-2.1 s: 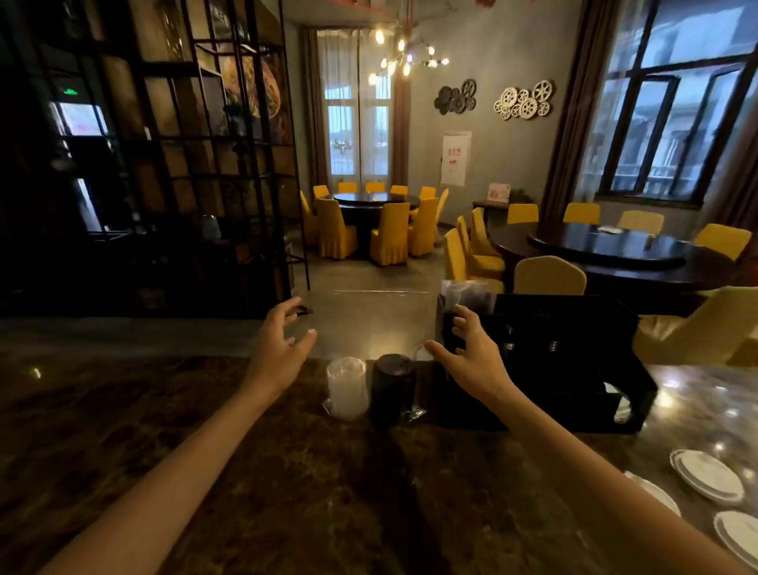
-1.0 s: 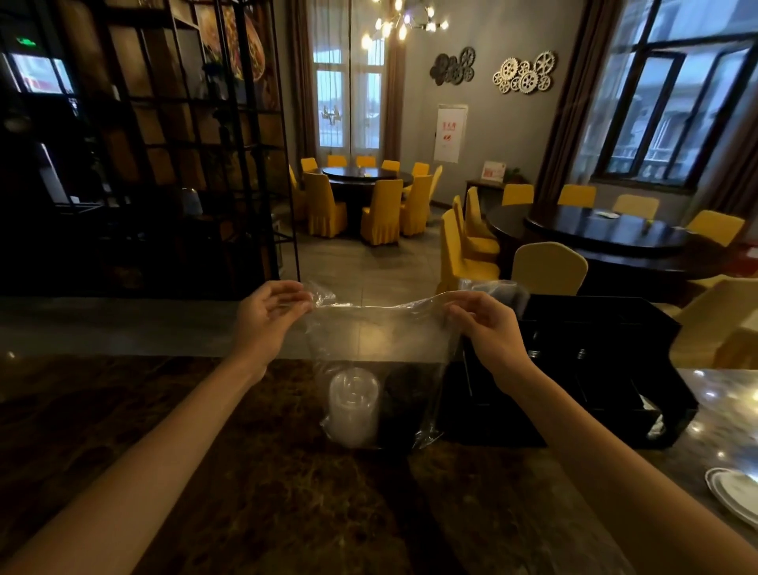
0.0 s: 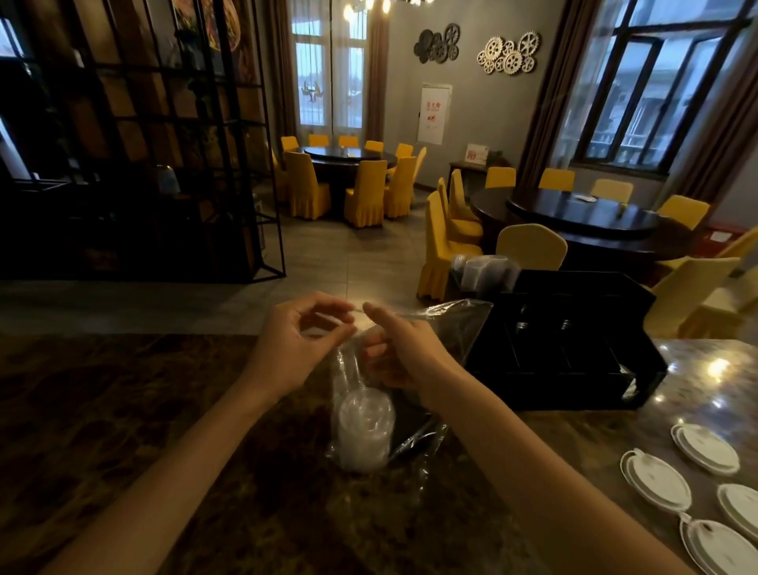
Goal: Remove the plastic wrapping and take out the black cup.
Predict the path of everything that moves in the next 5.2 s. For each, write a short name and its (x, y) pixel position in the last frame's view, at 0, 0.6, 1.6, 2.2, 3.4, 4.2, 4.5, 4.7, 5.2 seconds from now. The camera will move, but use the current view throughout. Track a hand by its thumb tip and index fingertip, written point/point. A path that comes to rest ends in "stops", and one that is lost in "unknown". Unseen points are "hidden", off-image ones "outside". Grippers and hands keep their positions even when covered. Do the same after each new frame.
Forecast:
clear plastic bag: (400, 389) (389, 402) (415, 387) (407, 391) (400, 405) (406, 415) (404, 400) (408, 401) (404, 418)
black ribbed cup (lid stack): (415, 424) hidden (384, 439) (380, 442) (374, 435) stops
transparent ribbed cup (lid stack): (365, 428) (367, 463) (441, 428) (442, 429) (431, 424) stops
left hand: (351, 331)/(354, 308) (391, 336)/(411, 281) (394, 311)/(398, 278) (349, 304)/(343, 303) (354, 362)/(349, 361) (386, 340)/(366, 369) (394, 355)/(402, 351) (392, 389)/(392, 383) (374, 421)/(356, 408)
right hand: (364, 309)/(359, 345) (418, 330)/(405, 335) (488, 298)/(475, 293) (447, 380)/(422, 318) (387, 403)/(372, 387) (382, 423)/(356, 380) (394, 419)/(366, 377) (405, 417)/(375, 382) (393, 439)/(351, 381)

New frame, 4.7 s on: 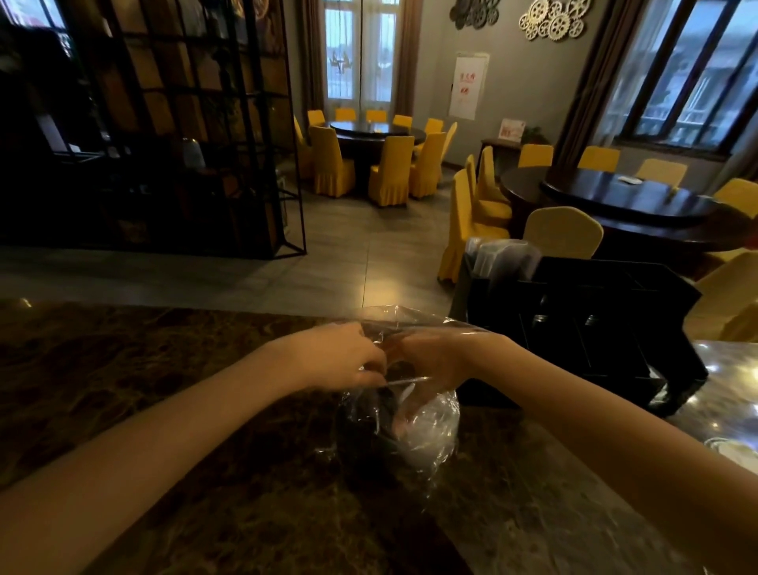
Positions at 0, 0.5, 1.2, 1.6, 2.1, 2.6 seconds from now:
clear plastic bag: (403, 395) (398, 411) (390, 409) (394, 417) (387, 406) (400, 424)
left hand: (383, 382)/(386, 375) (363, 414)/(346, 399) (366, 404)/(369, 367) (369, 396)/(358, 395) (333, 409)/(302, 373) (343, 418)/(349, 404)
right hand: (395, 414)/(368, 373) (383, 435)/(344, 370) (384, 407)/(358, 374) (377, 419)/(370, 391) (367, 415)/(371, 398) (393, 440)/(372, 397)

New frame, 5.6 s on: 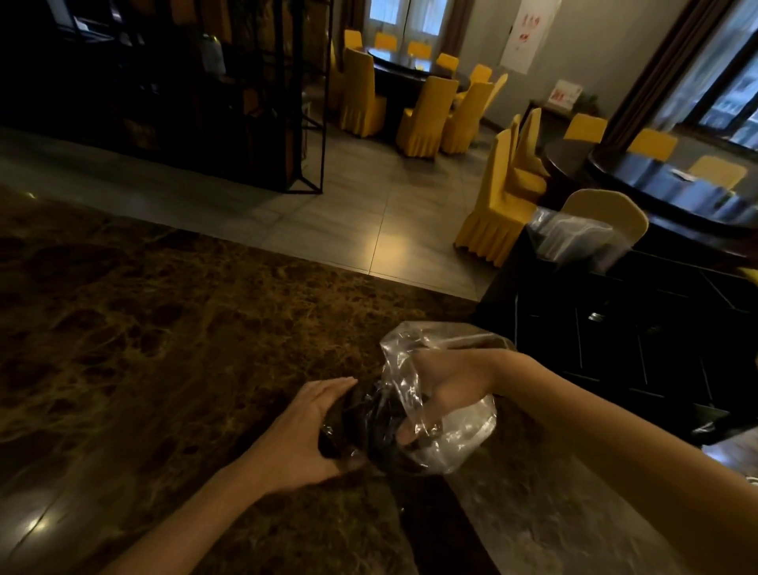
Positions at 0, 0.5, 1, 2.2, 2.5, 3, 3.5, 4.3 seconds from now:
clear plastic bag: (420, 401) (438, 455) (470, 470) (495, 516) (501, 521) (486, 515) (490, 513) (484, 516)
black ribbed cup (lid stack): (365, 424) (370, 453) (383, 477) (415, 491) (415, 495) (418, 507) (424, 507) (416, 506)
transparent ribbed cup (lid stack): (459, 429) (400, 389) (436, 416) stops
left hand: (370, 465)/(358, 379) (335, 457)/(349, 417) (358, 499)/(364, 453) (349, 497)/(363, 499) (349, 492)/(364, 510) (357, 472)/(392, 461) (357, 465)/(395, 467) (343, 460)/(366, 442)
right hand: (405, 434)/(391, 417) (415, 471)/(384, 418) (433, 500)/(396, 456) (420, 543)/(443, 466) (428, 554)/(459, 453) outside/(436, 439) outside/(418, 426) outside/(413, 445)

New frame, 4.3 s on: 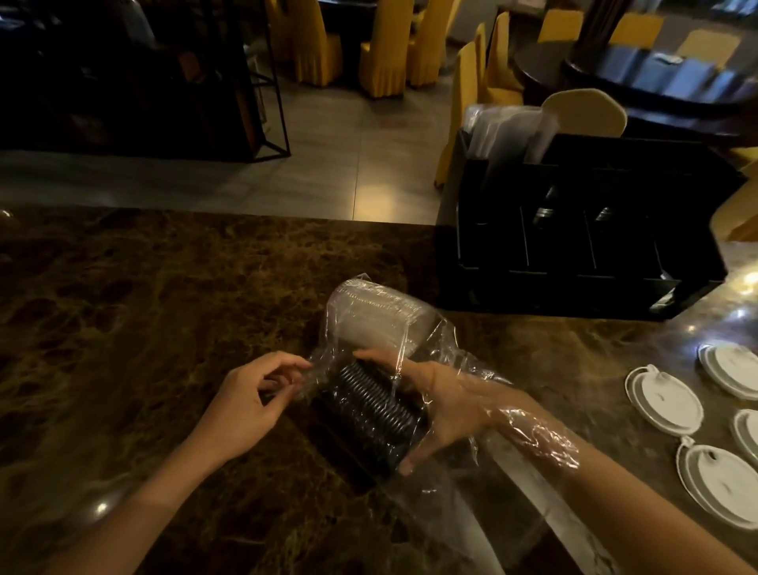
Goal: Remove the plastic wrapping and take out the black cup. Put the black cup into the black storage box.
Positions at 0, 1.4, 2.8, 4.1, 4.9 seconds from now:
clear plastic bag: (426, 409) (417, 406) (376, 371) stops
black ribbed cup (lid stack): (370, 414) (416, 430) (605, 272) (568, 192) (544, 220)
transparent ribbed cup (lid stack): (381, 320) (368, 316) (338, 311) stops
left hand: (299, 387)/(314, 367) (388, 333)/(408, 307) (530, 256)/(529, 237) (505, 241)/(494, 227) (462, 266)/(482, 272)
right hand: (410, 471)/(361, 361) (429, 478)/(400, 358) (655, 265)/(565, 250) (581, 189)/(582, 142) (529, 226)/(522, 178)

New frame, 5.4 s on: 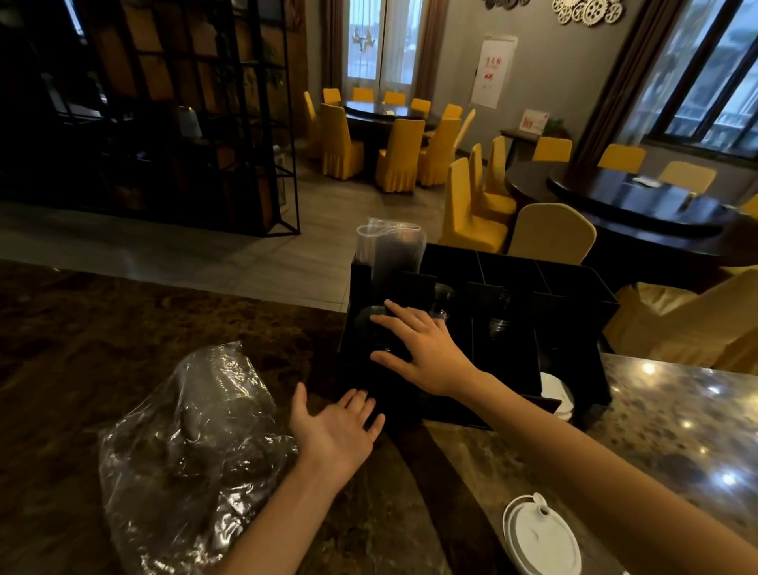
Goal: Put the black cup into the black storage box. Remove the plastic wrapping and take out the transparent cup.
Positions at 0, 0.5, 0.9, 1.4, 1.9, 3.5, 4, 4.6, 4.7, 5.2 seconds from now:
clear plastic bag: (193, 462) (193, 462) (193, 462) (193, 462) (193, 462) (153, 501) (200, 470) (212, 453) (214, 451) (209, 455)
transparent ribbed cup (lid stack): (220, 396) (220, 396) (220, 396) (220, 396) (220, 396) (220, 396) (237, 393) (250, 396) stops
left hand: (309, 381)/(358, 392) (305, 389)/(359, 398) (301, 381)/(356, 395) (305, 382)/(356, 390) (314, 389)/(322, 360) (200, 423)/(227, 398) (181, 344)/(194, 345) (213, 364)/(222, 340) (210, 371)/(219, 342) (199, 379)/(211, 356)
right hand: (374, 354)/(372, 314) (380, 356)/(373, 322) (375, 354)/(366, 323) (375, 365)/(368, 330) (371, 396)/(363, 356) (211, 513)/(226, 419) (225, 465)/(244, 432) (239, 448)/(257, 412) (236, 438)/(268, 397) (208, 422)/(266, 378)

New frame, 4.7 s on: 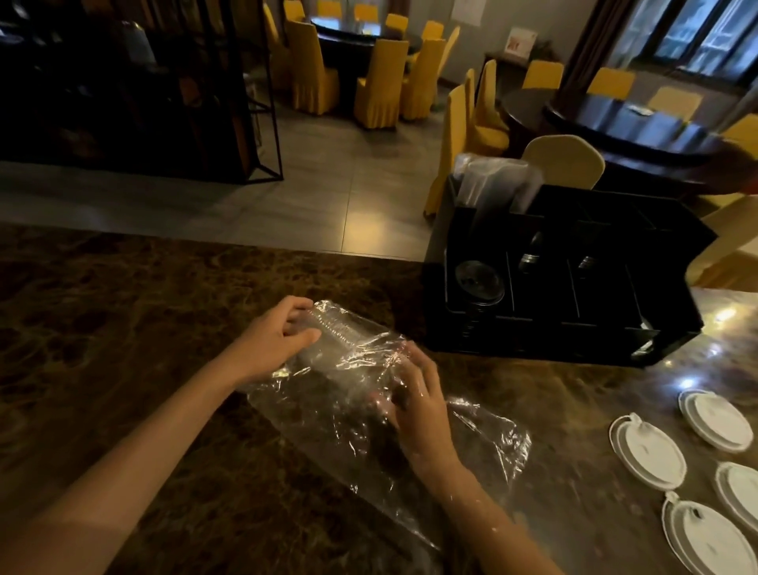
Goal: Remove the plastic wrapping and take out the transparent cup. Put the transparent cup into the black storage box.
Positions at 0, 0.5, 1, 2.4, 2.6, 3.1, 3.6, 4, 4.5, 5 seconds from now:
clear plastic bag: (373, 409) (375, 417) (370, 429) (365, 433) (357, 429) (288, 387) (337, 412) stops
transparent ribbed cup (lid stack): (349, 352) (341, 351) (324, 369) (315, 381) (326, 392) (400, 454) (534, 446) (572, 357) (579, 288) (565, 270)
left hand: (317, 331)/(313, 300) (308, 340)/(308, 315) (300, 321)/(317, 321) (301, 315)/(314, 320) (286, 310)/(298, 317) (227, 303)/(241, 304) (359, 311)/(357, 270) (568, 324)/(579, 323) (577, 318)/(581, 306) (535, 312)/(548, 304)
right hand: (370, 394)/(389, 351) (340, 381)/(379, 333) (326, 410)/(351, 328) (299, 422)/(321, 337) (302, 434)/(327, 344) (385, 512)/(417, 396) (549, 508)/(566, 387) (649, 380)/(609, 304) (662, 274)/(667, 244) (639, 269)/(611, 238)

